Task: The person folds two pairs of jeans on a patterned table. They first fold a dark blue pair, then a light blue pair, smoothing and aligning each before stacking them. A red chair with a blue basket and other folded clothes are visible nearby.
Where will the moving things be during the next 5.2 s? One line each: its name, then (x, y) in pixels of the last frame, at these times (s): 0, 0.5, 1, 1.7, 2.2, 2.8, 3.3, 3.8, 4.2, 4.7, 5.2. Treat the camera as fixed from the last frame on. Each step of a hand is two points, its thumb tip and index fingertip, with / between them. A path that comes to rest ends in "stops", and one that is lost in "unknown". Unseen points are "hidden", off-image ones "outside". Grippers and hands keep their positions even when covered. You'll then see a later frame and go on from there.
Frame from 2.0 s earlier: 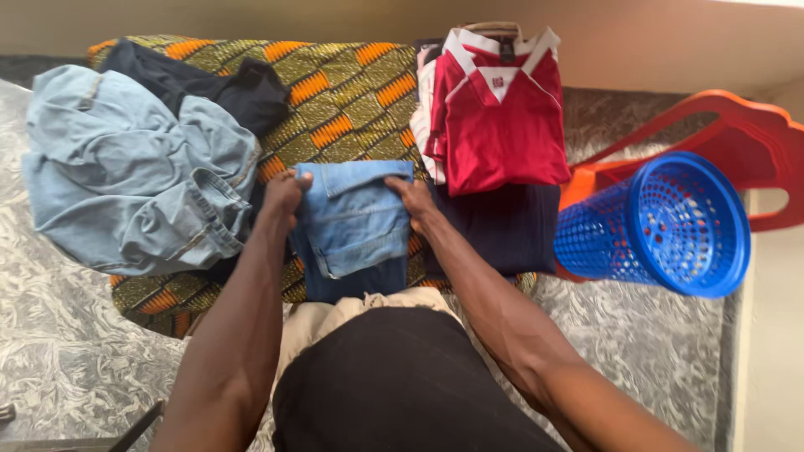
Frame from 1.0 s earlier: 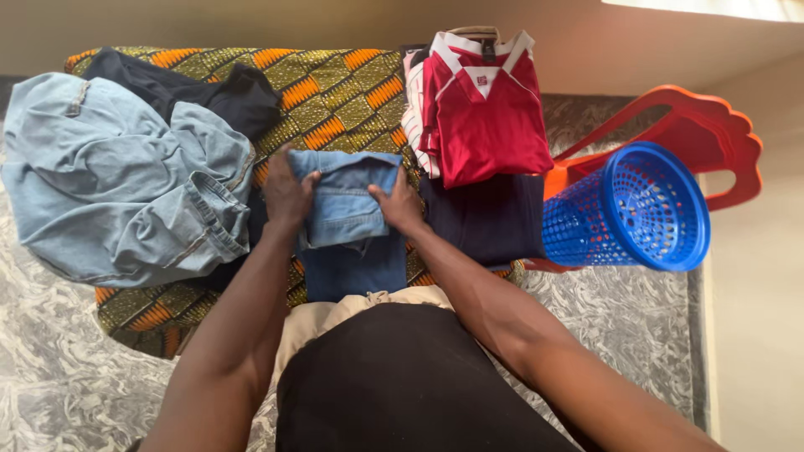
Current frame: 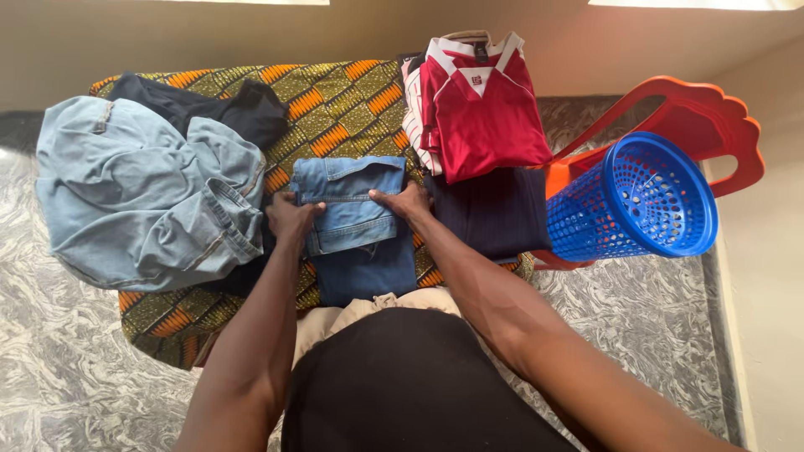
medium-dark blue jeans: (354, 220) (354, 207) (336, 166) (342, 170) (348, 191) (357, 247) (352, 251) (352, 232) (355, 240) (350, 232) (341, 159)
left hand: (323, 211)/(287, 203) (317, 192)/(294, 175) (299, 155)/(260, 137) (301, 142)/(289, 127) (291, 197)/(272, 178) (316, 235)/(278, 230) (320, 242)/(293, 221) (356, 241)/(340, 206) (321, 208)/(285, 185) (304, 182)/(281, 186) (307, 106)/(272, 82)
right hand: (373, 198)/(412, 185) (379, 176)/(391, 166) (363, 141)/(398, 121) (365, 140)/(372, 141) (396, 169)/(398, 152) (394, 236)/(401, 228) (388, 223)/(404, 199) (353, 236)/(368, 197) (377, 210)/(410, 195) (379, 184)/(396, 194) (346, 113)/(382, 89)

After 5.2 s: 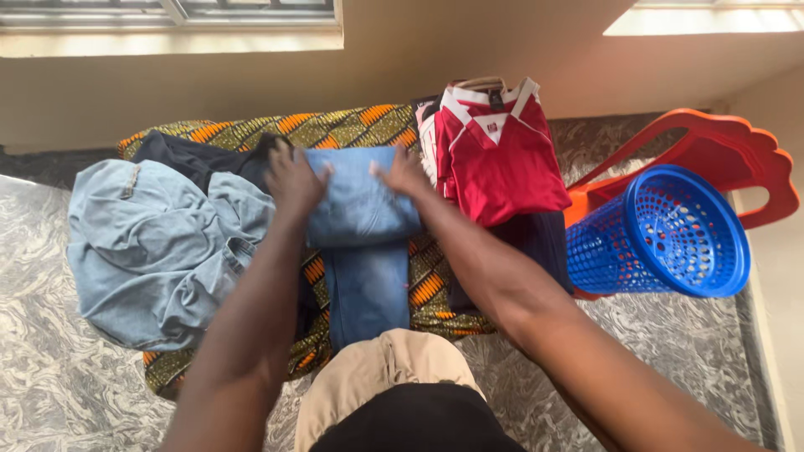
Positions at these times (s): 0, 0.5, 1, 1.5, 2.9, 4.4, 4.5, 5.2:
medium-dark blue jeans: (362, 213) (351, 190) (361, 200) (362, 208) (370, 319) (359, 220) (358, 222) (352, 248)
left hand: (329, 166)/(295, 144) (347, 203)/(331, 173) (337, 183)/(308, 144) (323, 176)/(306, 161) (342, 276)/(318, 256) (345, 235)/(299, 234) (344, 236)/(298, 235) (325, 252)/(328, 242)
right hand: (368, 168)/(402, 140) (348, 204)/(353, 167) (376, 169)/(411, 142) (385, 177)/(398, 174) (400, 285)/(407, 277) (384, 216)/(398, 222) (383, 221)/(393, 226) (383, 252)/(386, 238)

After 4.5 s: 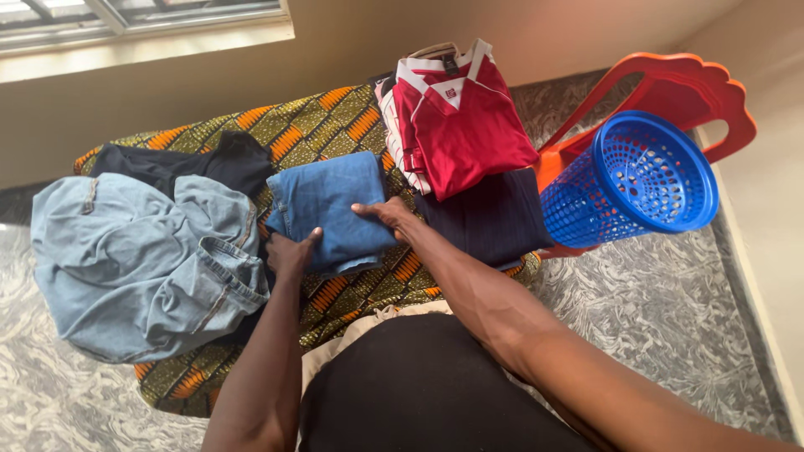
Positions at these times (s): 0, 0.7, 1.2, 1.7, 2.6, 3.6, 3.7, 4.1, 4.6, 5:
medium-dark blue jeans: (332, 213) (328, 228) (441, 238) (483, 224) (500, 245) (509, 225) stops
light blue jeans: (146, 266) (146, 266) (146, 266) (146, 266) (146, 266) (146, 266) (198, 241) (199, 246) (184, 255) (206, 240)
left hand: (322, 230)/(276, 236) (301, 246)/(305, 238) (410, 281)/(412, 261) (476, 247)/(455, 232) (509, 261)/(502, 233) (260, 283)/(218, 280) (251, 290)/(208, 280) (220, 305)/(215, 290) (234, 281)/(243, 267) (178, 278)/(159, 292)
right hand: (355, 208)/(369, 213) (359, 238)/(362, 226) (482, 273)/(475, 245) (528, 237)/(532, 214) (528, 240)/(537, 215) (293, 288)/(293, 258) (270, 289)/(267, 254) (242, 284)/(264, 241) (231, 263)/(230, 260) (306, 235)/(298, 221)

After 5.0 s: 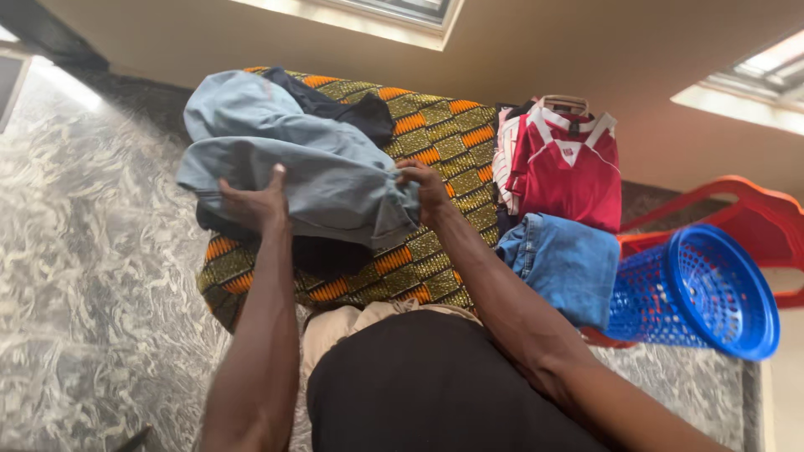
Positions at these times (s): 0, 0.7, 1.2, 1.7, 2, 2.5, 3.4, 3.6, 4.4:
light blue jeans: (295, 163) (326, 148) (365, 161) (383, 158) (384, 165) (432, 185) (426, 198) (424, 196) (418, 194)
left hand: (278, 168)/(255, 174) (457, 264)/(461, 257) (394, 158)/(347, 143) (434, 193)/(435, 194) (362, 160)/(329, 151) (445, 142)/(455, 152) (441, 144)/(433, 160) (440, 132)/(417, 141) (326, 115)/(356, 131)
right hand: (402, 181)/(400, 168) (403, 213)/(405, 191) (456, 202)/(455, 196) (413, 167)/(426, 158) (441, 161)/(438, 149) (491, 168)/(492, 164) (494, 154)/(503, 157) (479, 155)/(473, 156) (516, 172)/(512, 166)

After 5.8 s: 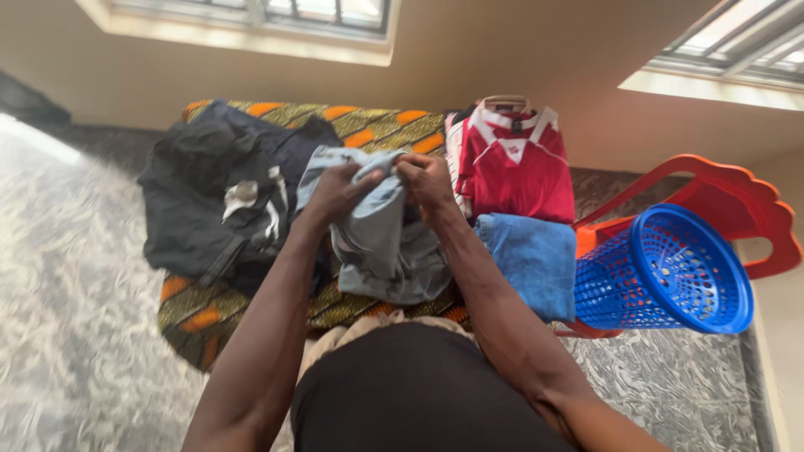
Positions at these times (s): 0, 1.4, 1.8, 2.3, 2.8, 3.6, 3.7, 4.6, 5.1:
light blue jeans: (377, 226) (376, 215) (368, 218) (371, 225) (369, 225) (369, 219) (376, 206) (375, 211) (370, 225)
left hand: (377, 177)/(363, 177) (321, 189)/(321, 166) (318, 164)/(325, 192) (359, 185)/(355, 175) (304, 140)/(315, 148) (324, 149)/(302, 128) (303, 147)/(294, 141) (388, 203)/(386, 194) (340, 187)/(330, 192)
right hand: (397, 162)/(392, 160) (435, 127)/(449, 132) (371, 193)/(384, 182) (373, 193)/(375, 194) (416, 187)/(413, 181) (405, 168)/(412, 152) (421, 145)/(426, 131) (382, 160)/(397, 142) (391, 199)/(391, 192)

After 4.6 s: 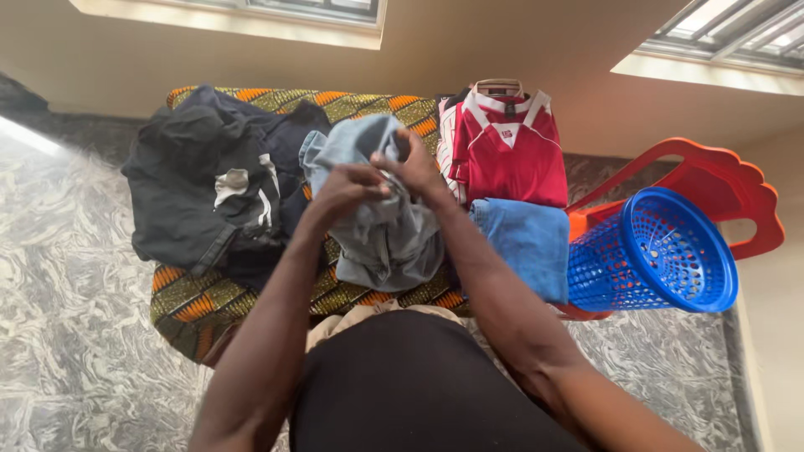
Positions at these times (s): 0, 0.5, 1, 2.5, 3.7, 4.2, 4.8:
light blue jeans: (374, 203) (370, 218) (376, 216) (393, 253) (382, 360) (373, 427) outside
left hand: (387, 195)/(385, 187) (340, 181)/(330, 187) (383, 180)/(361, 183) (363, 242)/(351, 237) (375, 448)/(369, 432) outside outside
right hand: (381, 154)/(396, 135) (390, 192)/(390, 185) (385, 192)/(375, 193) (437, 243)/(438, 215) outside/(393, 431) outside outside

